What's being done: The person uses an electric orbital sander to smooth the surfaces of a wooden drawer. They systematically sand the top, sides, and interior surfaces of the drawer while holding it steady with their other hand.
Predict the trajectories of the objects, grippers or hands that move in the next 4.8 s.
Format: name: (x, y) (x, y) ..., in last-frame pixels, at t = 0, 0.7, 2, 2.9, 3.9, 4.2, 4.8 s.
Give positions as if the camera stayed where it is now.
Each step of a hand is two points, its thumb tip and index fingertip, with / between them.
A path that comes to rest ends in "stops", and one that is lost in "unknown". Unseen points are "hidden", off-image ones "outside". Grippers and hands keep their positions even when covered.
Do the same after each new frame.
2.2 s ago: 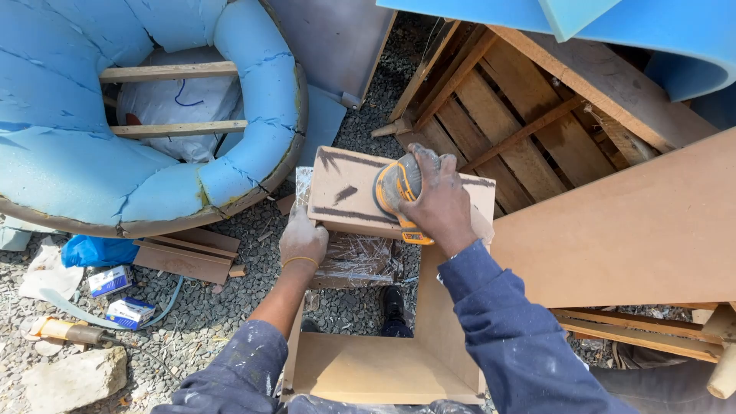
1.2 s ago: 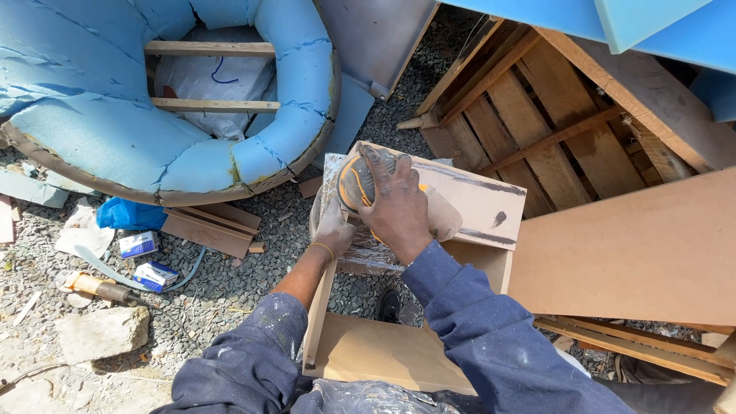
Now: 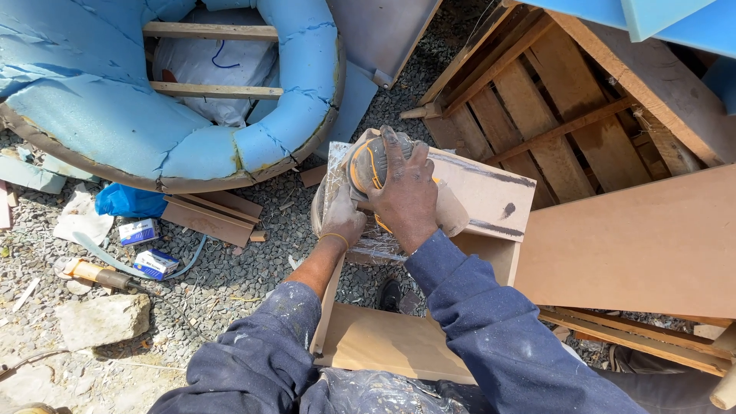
yellow and black orbital sander: (375, 171) (373, 171) (404, 159) (435, 165) (393, 194) (392, 187) (419, 202)
left hand: (356, 216)/(358, 197) (355, 217)/(356, 199) (354, 213)/(353, 192) outside outside outside outside
right hand: (373, 184)/(389, 127) (371, 185)/(388, 127) (406, 170)/(425, 114) (428, 174)/(435, 129) (389, 206)/(384, 155) (383, 202)/(387, 150) (413, 199)/(443, 146)

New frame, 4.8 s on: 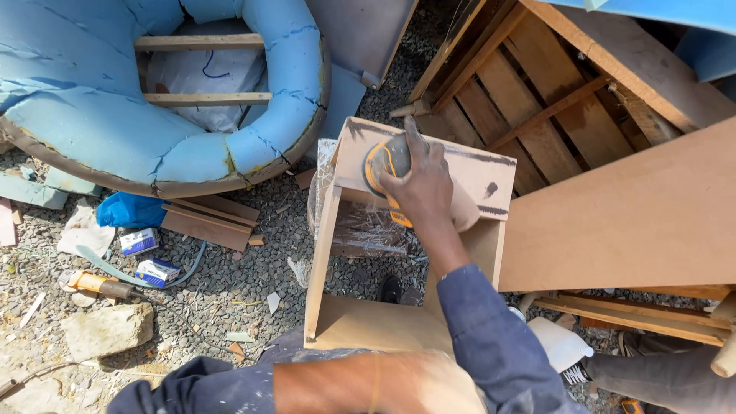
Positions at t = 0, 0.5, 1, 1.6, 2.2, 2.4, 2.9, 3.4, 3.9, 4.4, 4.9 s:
yellow and black orbital sander: (393, 173) (432, 180) (390, 130) (380, 152) (373, 153) (379, 134) (401, 161) (469, 186) (443, 162) (416, 159) (480, 174)
left hand: (477, 385)/(473, 390) (357, 189)/(323, 148) (348, 188)/(333, 175) (346, 188)/(333, 173) (354, 188)/(332, 168) (361, 189)/(333, 170) (359, 191)/(330, 169) (373, 188)/(352, 147) stops
right hand: (387, 170)/(412, 116) (432, 186)/(465, 138) (389, 142)/(410, 87) (382, 162)/(400, 106) (373, 163)/(392, 109) (379, 144)/(398, 91) (402, 172)/(428, 124) (473, 190)/(506, 150) (442, 169)/(473, 123) (412, 166)/(440, 120) (479, 180)/(515, 139)

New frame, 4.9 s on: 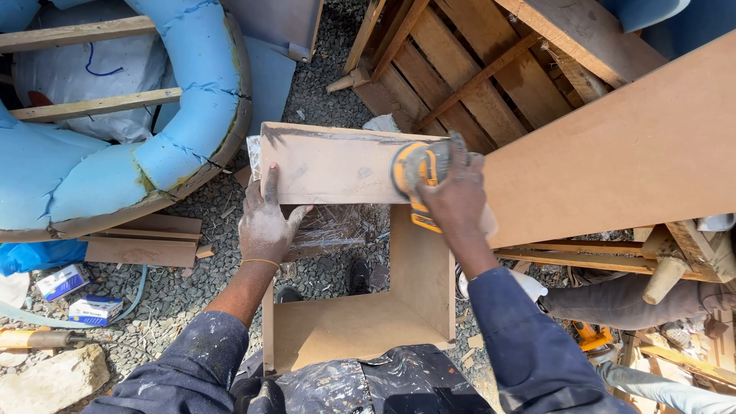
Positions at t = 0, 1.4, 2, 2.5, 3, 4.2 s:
yellow and black orbital sander: (422, 176) (389, 166) (360, 163) (354, 170) (459, 177) (475, 153)
left hand: (310, 206)/(272, 164) (310, 206)/(274, 164) (312, 205)/(252, 165) (310, 206)/(254, 170) (314, 207)/(256, 172) (394, 190)/(329, 153)
right hand: (422, 183)/(452, 134) (390, 171)/(415, 117) (360, 171)/(383, 113) (353, 181)/(376, 125) (461, 181)/(494, 136) (479, 165)/(496, 110)

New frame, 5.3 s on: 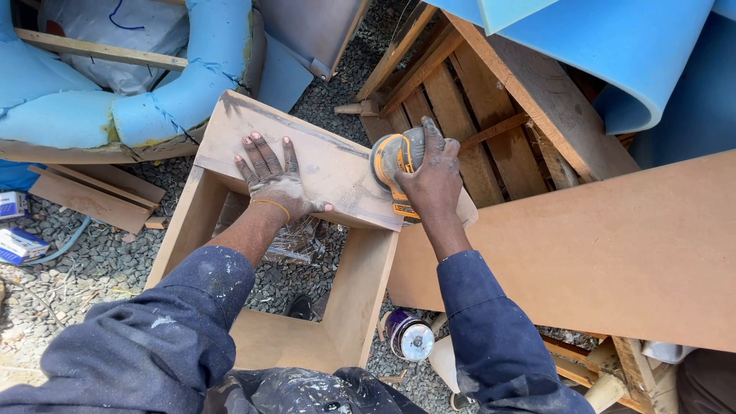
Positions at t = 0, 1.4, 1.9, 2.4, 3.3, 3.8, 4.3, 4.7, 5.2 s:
yellow and black orbital sander: (398, 164) (378, 198) (412, 210) (345, 181) (395, 208) (363, 215) (347, 256) (272, 234) (326, 250)
left hand: (334, 205)/(286, 139) (332, 211)/(288, 141) (332, 207)/(291, 139) (331, 212)/(289, 142) (330, 215)/(287, 146) (301, 203)/(282, 158) (282, 186)/(269, 124) (266, 172)/(286, 147) (263, 166)/(284, 148)
right hand: (403, 175)/(426, 120) (378, 209)/(402, 154) (415, 220)/(439, 169) (341, 195)/(361, 138) (398, 220)/(419, 167) (362, 225)/(389, 172) (336, 268)/(394, 232) (247, 252)/(307, 237) (311, 260)/(381, 260)

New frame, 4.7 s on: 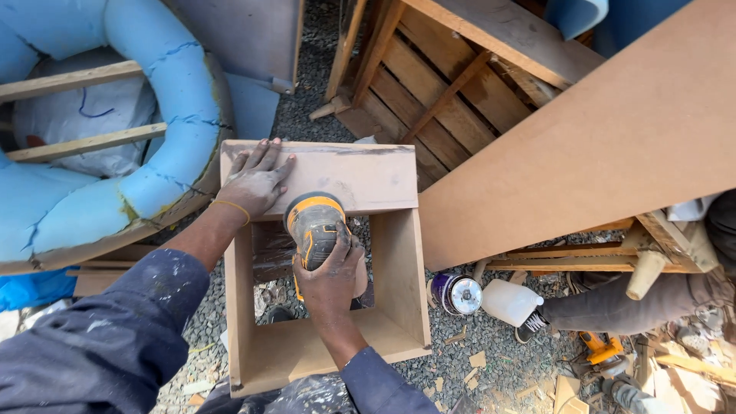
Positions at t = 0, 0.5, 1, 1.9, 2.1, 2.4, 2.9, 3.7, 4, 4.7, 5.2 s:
yellow and black orbital sander: (319, 232) (368, 228) (272, 206) (424, 151) (421, 158) (412, 163) (409, 152) (388, 130) (385, 127) (335, 136) (387, 147)
left hand: (287, 187)/(294, 159) (281, 183)/(292, 161) (247, 128)/(276, 141) (293, 192)/(281, 156) (293, 189)/(281, 153) (294, 187)/(281, 151) (296, 186)/(281, 148) (295, 189)/(282, 148) (296, 190)/(282, 149) (297, 199)/(283, 158) (298, 199)/(284, 157)
right hand: (304, 255)/(349, 224) (359, 241)/(417, 219) (260, 225)/(288, 169) (423, 154)/(458, 110) (419, 162)/(452, 117) (411, 169)/(441, 123) (409, 159)/(437, 111) (390, 137)/(413, 82) (387, 137)/(408, 81) (334, 148)/(350, 91) (388, 156)/(413, 101)

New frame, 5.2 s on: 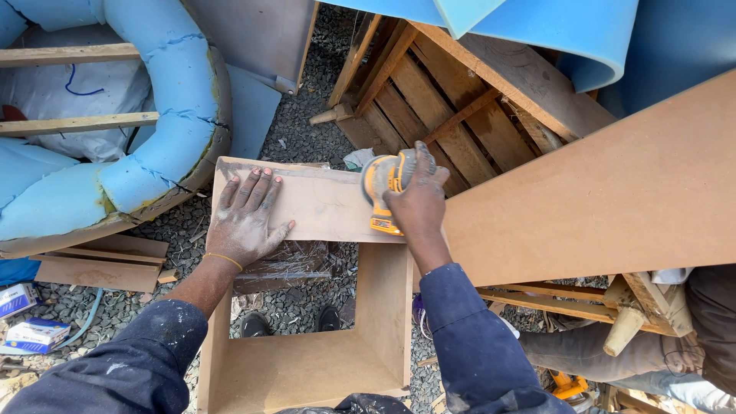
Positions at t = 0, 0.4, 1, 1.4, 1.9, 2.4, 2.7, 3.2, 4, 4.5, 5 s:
yellow and black orbital sander: (389, 186) (406, 188) (346, 179) (318, 170) (408, 184) (356, 165) (321, 159) (360, 166) (352, 178) (409, 205) (351, 202)
right hand: (388, 195)/(421, 144) (407, 198)/(439, 150) (349, 191)/(371, 133) (323, 181)/(346, 125) (410, 192)/(441, 142) (364, 177)/(381, 117) (330, 170)/(338, 109) (366, 176)/(382, 117) (355, 189)/(379, 130) (409, 215)/(439, 164) (355, 214)/(373, 156)

